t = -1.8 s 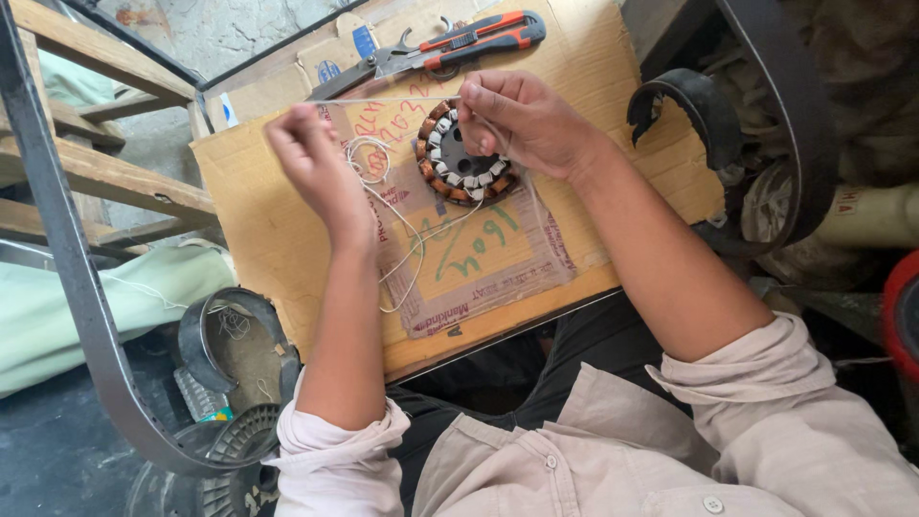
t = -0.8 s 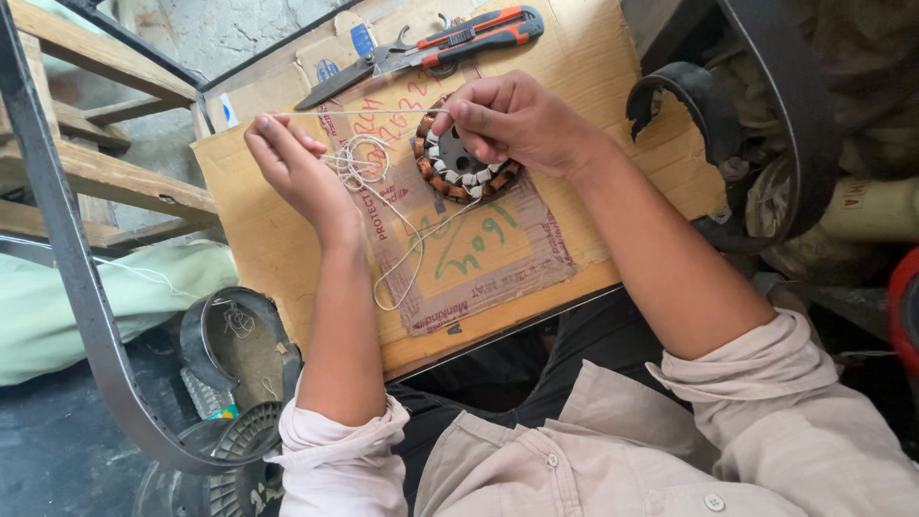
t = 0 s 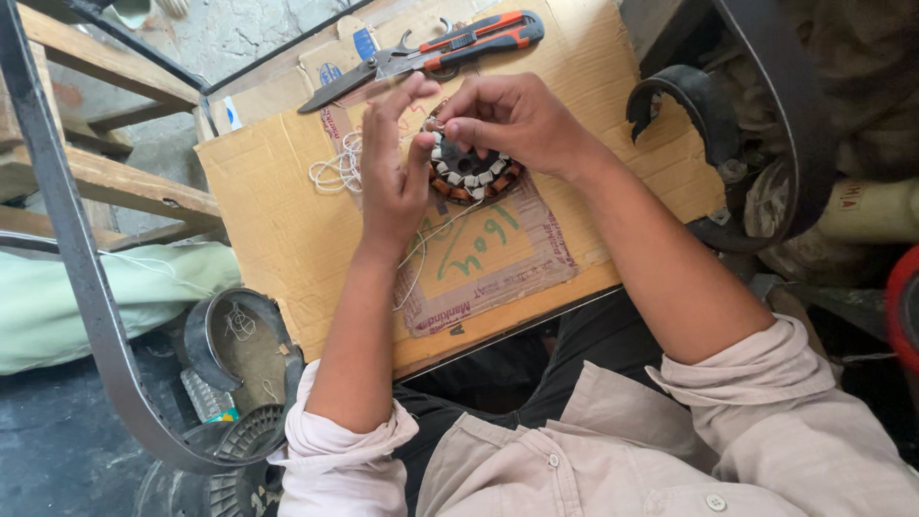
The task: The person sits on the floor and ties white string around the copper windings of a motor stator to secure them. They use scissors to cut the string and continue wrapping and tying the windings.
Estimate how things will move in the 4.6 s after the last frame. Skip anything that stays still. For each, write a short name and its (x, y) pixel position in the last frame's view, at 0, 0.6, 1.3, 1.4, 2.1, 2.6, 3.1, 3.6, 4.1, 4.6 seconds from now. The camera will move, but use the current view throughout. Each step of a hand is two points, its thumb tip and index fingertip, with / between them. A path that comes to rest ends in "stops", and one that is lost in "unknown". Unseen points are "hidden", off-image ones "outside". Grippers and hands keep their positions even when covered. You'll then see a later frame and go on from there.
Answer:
left hand: (430, 133)/(417, 84) (434, 129)/(422, 127) (463, 150)/(448, 124) (465, 150)/(452, 133) (469, 154)/(461, 142) (469, 153)/(461, 143) (473, 159)/(467, 148) (474, 157)/(468, 146) (478, 160)/(472, 147) (479, 166)/(467, 148)
right hand: (451, 130)/(442, 127) (449, 151)/(437, 139) (477, 166)/(481, 151) (476, 169)/(482, 154) (473, 172)/(479, 154) (473, 172)/(483, 155) (475, 167)/(484, 156) (483, 167)/(491, 154) (477, 169)/(486, 155) (480, 174)/(493, 162)

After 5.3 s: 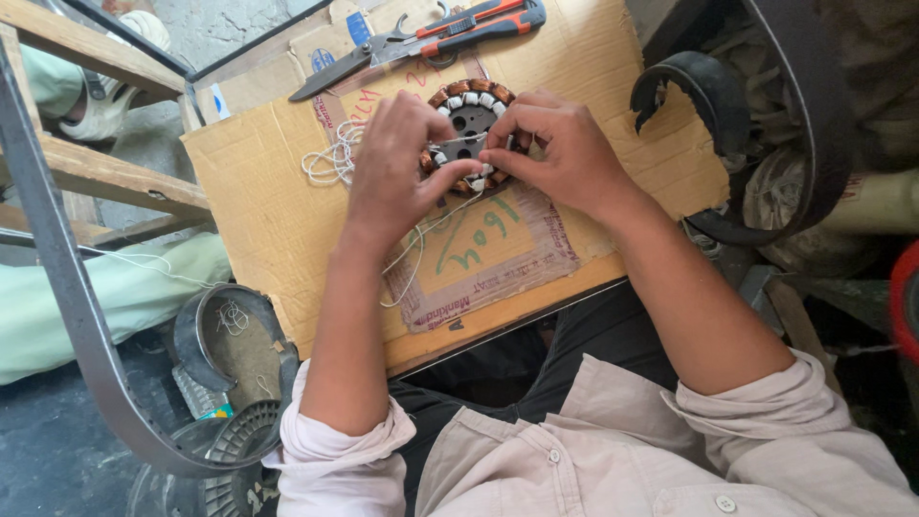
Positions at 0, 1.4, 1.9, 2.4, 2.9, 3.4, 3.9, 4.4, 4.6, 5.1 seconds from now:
left hand: (481, 165)/(440, 140) (472, 196)/(461, 184) (479, 207)/(459, 195) (473, 206)/(453, 190) (472, 205)/(453, 190) (470, 205)/(457, 193) (468, 202)/(451, 185) (468, 199)/(455, 185) (478, 203)/(451, 168) (475, 161)/(467, 154)

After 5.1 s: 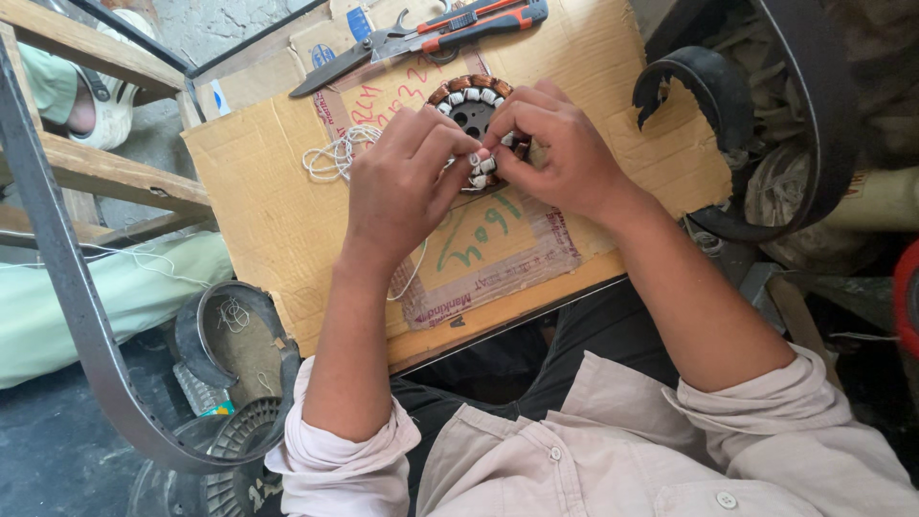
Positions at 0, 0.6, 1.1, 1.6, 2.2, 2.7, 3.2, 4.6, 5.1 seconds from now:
left hand: (474, 156)/(465, 149) (464, 142)/(453, 139) (469, 143)/(469, 140) (475, 156)/(479, 146) (475, 152)/(473, 143) (482, 159)/(476, 150) (491, 174)/(481, 158) (487, 169)/(483, 155) (486, 155)/(478, 146)
right hand: (497, 151)/(495, 147) (489, 145)/(483, 135) (487, 151)/(486, 142) (492, 162)/(492, 144) (488, 158)/(489, 145) (490, 172)/(492, 152) stops

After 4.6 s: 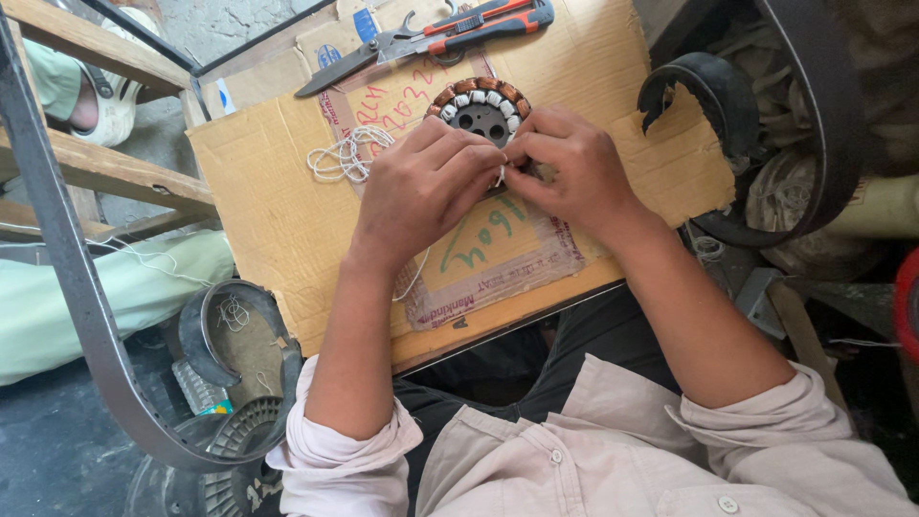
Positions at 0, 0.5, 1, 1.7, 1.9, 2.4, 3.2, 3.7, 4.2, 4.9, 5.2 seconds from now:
white string: (350, 157) (353, 155) (355, 158) (356, 158) (356, 159) (379, 163) (385, 171) (405, 207) (403, 227) (421, 240) (489, 239)
left hand: (497, 174)/(494, 159) (496, 159)/(489, 151) (480, 153)/(463, 146) (481, 148)/(479, 133) (484, 147)/(484, 138) (524, 178)/(538, 158) (485, 214)/(512, 168) (528, 267)/(506, 231) (505, 282)/(487, 246) (528, 317)/(501, 254) (516, 330)/(492, 264)
right hand: (509, 172)/(515, 160) (504, 175)/(506, 160) (502, 174)/(503, 159) (500, 204)/(512, 193) (506, 220)/(522, 214) (533, 303)/(547, 301) (530, 366)/(544, 356) (524, 451)/(523, 444) (489, 228)/(504, 212) (486, 219)/(504, 215) (545, 417)/(548, 413)

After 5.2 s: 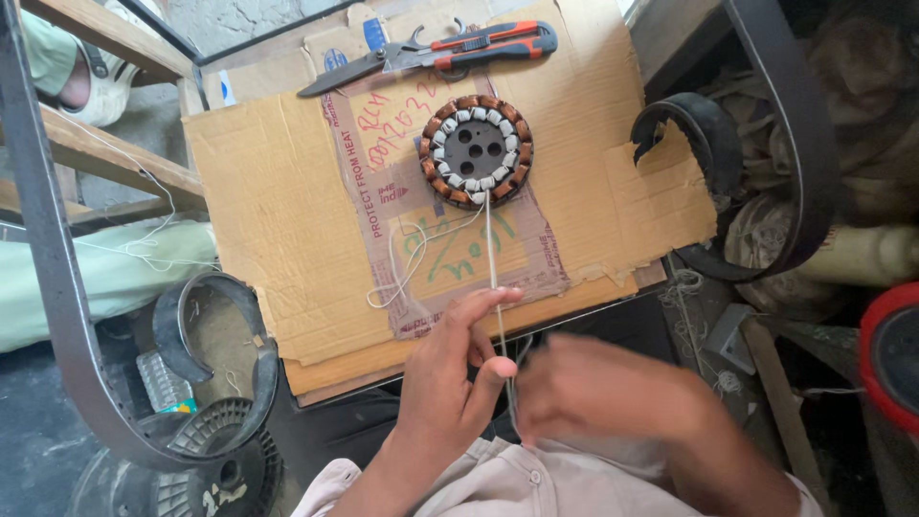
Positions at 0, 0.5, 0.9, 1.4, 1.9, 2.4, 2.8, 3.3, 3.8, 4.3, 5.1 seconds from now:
white string: (491, 266) (490, 271) (485, 276) (484, 280) (490, 280) (501, 293) (488, 309) (476, 354) (483, 361) (479, 392) (479, 301)
left hand: (518, 361)/(494, 292) (509, 353)/(493, 300) (505, 344)/(482, 288) (500, 339)/(472, 277) (499, 345)/(469, 276) (501, 317)/(488, 257) (489, 238)/(473, 205) (497, 216)/(498, 204) (505, 276)/(503, 272) (466, 448)/(451, 434) (424, 302)/(413, 280)
right hand: (534, 449)/(536, 444) (498, 279)/(509, 273) (491, 248)/(504, 236) (516, 274)/(524, 268) (532, 353)/(535, 344) (500, 281)/(508, 259) (503, 457)/(513, 446) outside outside (644, 222)/(623, 257) (482, 108)/(450, 126)

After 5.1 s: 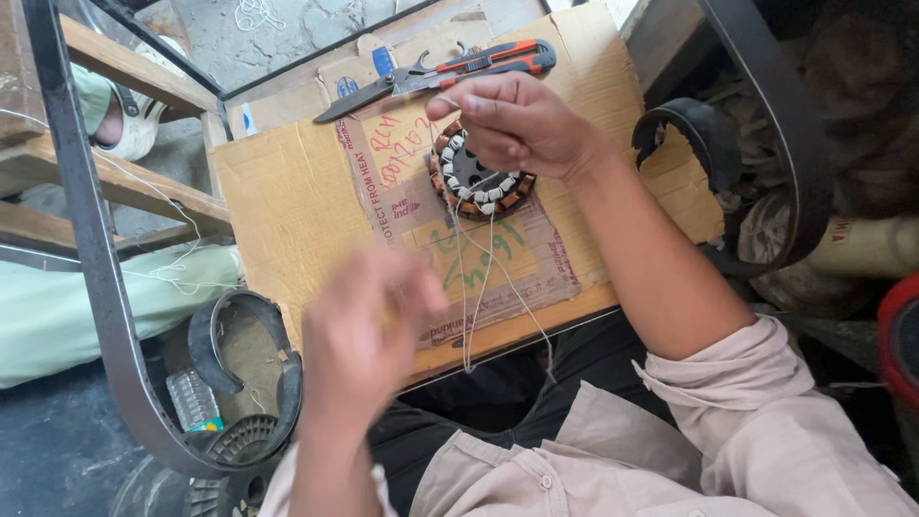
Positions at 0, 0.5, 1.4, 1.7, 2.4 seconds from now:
white string: (481, 287) (434, 336) (460, 328) (457, 324) (452, 328)
left hand: (425, 288)/(414, 269) (312, 88)/(335, 139) (378, 103)/(364, 75) (433, 125)/(436, 141) (340, 101)/(342, 103)
right hand: (470, 100)/(442, 120) (471, 86)/(474, 118) (488, 98)/(478, 122) (463, 111)/(461, 135) (473, 106)/(480, 133)

